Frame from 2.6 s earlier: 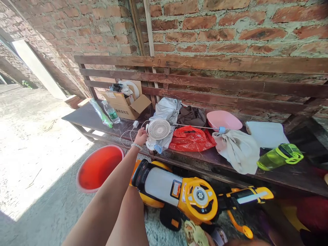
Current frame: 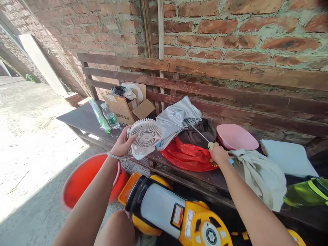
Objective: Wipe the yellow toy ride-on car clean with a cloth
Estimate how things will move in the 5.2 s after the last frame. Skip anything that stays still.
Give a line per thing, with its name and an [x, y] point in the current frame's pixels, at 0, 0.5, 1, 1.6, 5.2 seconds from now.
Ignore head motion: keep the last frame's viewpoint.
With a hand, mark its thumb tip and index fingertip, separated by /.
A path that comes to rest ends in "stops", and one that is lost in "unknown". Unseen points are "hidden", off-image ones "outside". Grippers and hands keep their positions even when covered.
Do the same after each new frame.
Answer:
small white desk fan: [145, 137] [136, 143] [164, 145] [167, 144] [167, 146]
yellow patterned cloth: [212, 153] [177, 162] [181, 165] [184, 169] hidden
left hand: [136, 135]/[135, 128] [127, 142]/[126, 135] [158, 143]/[157, 136] [161, 140]/[160, 134] [142, 152]/[139, 146]
right hand: [212, 148]/[215, 146] [170, 152]/[164, 148] unknown

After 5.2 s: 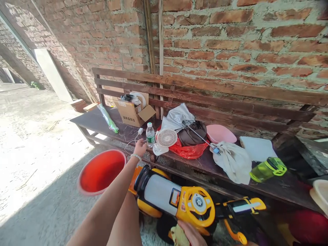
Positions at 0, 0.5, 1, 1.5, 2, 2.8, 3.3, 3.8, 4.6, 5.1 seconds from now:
yellow patterned cloth: hidden [205, 228] [181, 141] [192, 142] [191, 147] [193, 191] [196, 242] [193, 207] [193, 222] [191, 221]
left hand: [147, 144]/[144, 140] [150, 198]/[152, 191] [154, 195]/[155, 190] [155, 195]/[159, 189] [157, 186]/[157, 181] [162, 146]/[160, 147] [160, 146]/[158, 146] unknown

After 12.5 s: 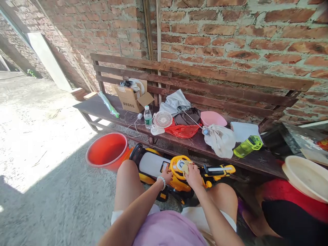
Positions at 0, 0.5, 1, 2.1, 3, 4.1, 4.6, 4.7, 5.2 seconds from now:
yellow patterned cloth: [187, 169] [180, 177] [209, 169] [233, 175] [220, 169] [205, 160] [188, 165] [186, 169] [175, 160]
left hand: [172, 172]/[172, 173] [168, 177]/[167, 175] [173, 184]/[180, 174] [171, 183]/[179, 175] [171, 184]/[179, 175] [172, 187]/[179, 174] [175, 192]/[181, 175] [175, 192]/[181, 175] [168, 178]/[171, 172]
right hand: [187, 174]/[188, 167] [185, 179]/[183, 170] [210, 168]/[211, 169] [231, 177]/[237, 176] [223, 173]/[221, 164] [204, 161]/[203, 157] [189, 170]/[190, 164] [189, 174]/[189, 167] [177, 165]/[176, 158]

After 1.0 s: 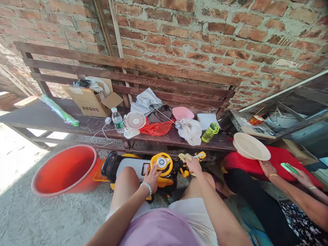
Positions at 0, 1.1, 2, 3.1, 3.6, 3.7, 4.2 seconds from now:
yellow patterned cloth: [186, 159] [204, 159] [193, 157] [181, 152] [167, 161] [166, 165] [154, 159]
left hand: [155, 184]/[161, 172] [153, 183]/[160, 172] [153, 185]/[160, 173] [154, 187]/[160, 172] [158, 191]/[162, 172] [158, 190]/[162, 172] [149, 179]/[152, 172]
right hand: [186, 158]/[187, 159] [202, 161]/[207, 158] [196, 160]/[194, 153] [180, 153]/[179, 150] [169, 166]/[169, 159] [169, 169]/[169, 163] [156, 164]/[155, 157]

